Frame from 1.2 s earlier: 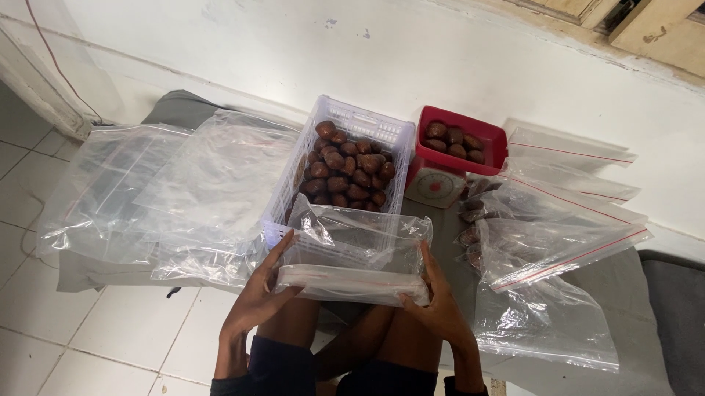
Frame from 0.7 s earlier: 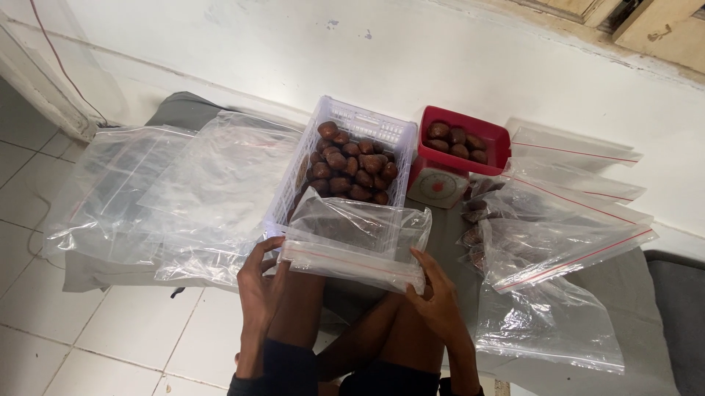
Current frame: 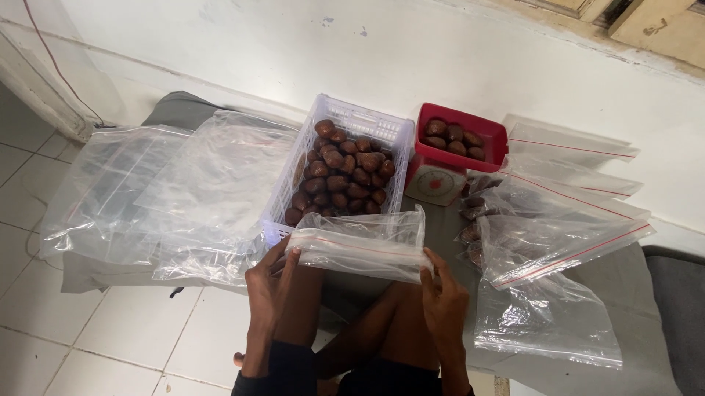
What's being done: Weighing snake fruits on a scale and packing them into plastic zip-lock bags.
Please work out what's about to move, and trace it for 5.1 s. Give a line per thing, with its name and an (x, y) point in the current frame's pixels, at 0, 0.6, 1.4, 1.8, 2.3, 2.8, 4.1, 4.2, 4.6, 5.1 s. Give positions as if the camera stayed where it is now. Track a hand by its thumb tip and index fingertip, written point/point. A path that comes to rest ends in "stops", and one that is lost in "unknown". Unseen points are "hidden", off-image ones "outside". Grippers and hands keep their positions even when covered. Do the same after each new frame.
clear plastic zip-lock bag: (359, 245) (365, 244) (352, 275) (352, 289) (348, 278) (373, 267) (368, 261) (367, 259) (361, 248) (358, 238)
left hand: (297, 251)/(292, 235) (303, 252)/(305, 238) (278, 257)/(284, 255) (278, 263)/(281, 267) (285, 266)/(278, 287) (307, 272)/(313, 251) (315, 296)/(301, 232) (315, 290)/(306, 237) (306, 258)/(305, 238) (295, 231)/(293, 210)
right hand: (424, 269)/(426, 252) (425, 266)/(430, 251) (428, 279)/(414, 268) (444, 287)/(432, 288) (417, 286)/(399, 273) (436, 279)/(440, 249) (431, 297)/(440, 248) (428, 292)/(437, 250) (420, 261)/(425, 237) (421, 258)/(435, 219)

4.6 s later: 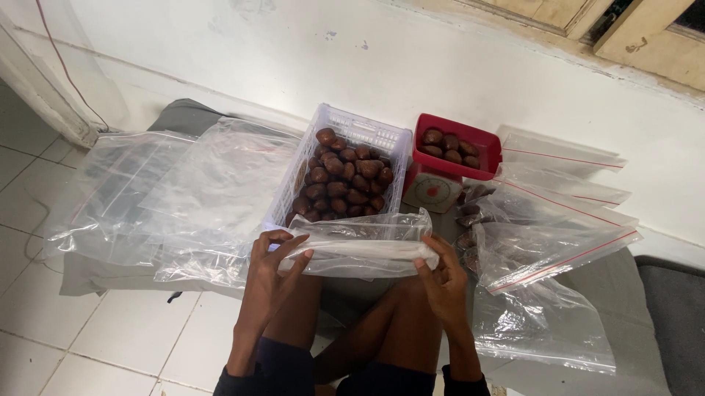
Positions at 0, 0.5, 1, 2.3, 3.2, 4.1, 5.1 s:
clear plastic zip-lock bag: (361, 247) (359, 239) (370, 235) (357, 190) stops
left hand: (308, 256)/(308, 236) (298, 230)/(297, 210) (311, 242)/(328, 242) (315, 210)/(328, 177) (312, 208)/(317, 178) stops
right hand: (418, 262)/(423, 239) (419, 260)/(433, 222) (434, 238)/(432, 223) (380, 196)/(388, 184) (378, 189)/(384, 173) (384, 192)/(389, 172) (532, 143)/(543, 127)

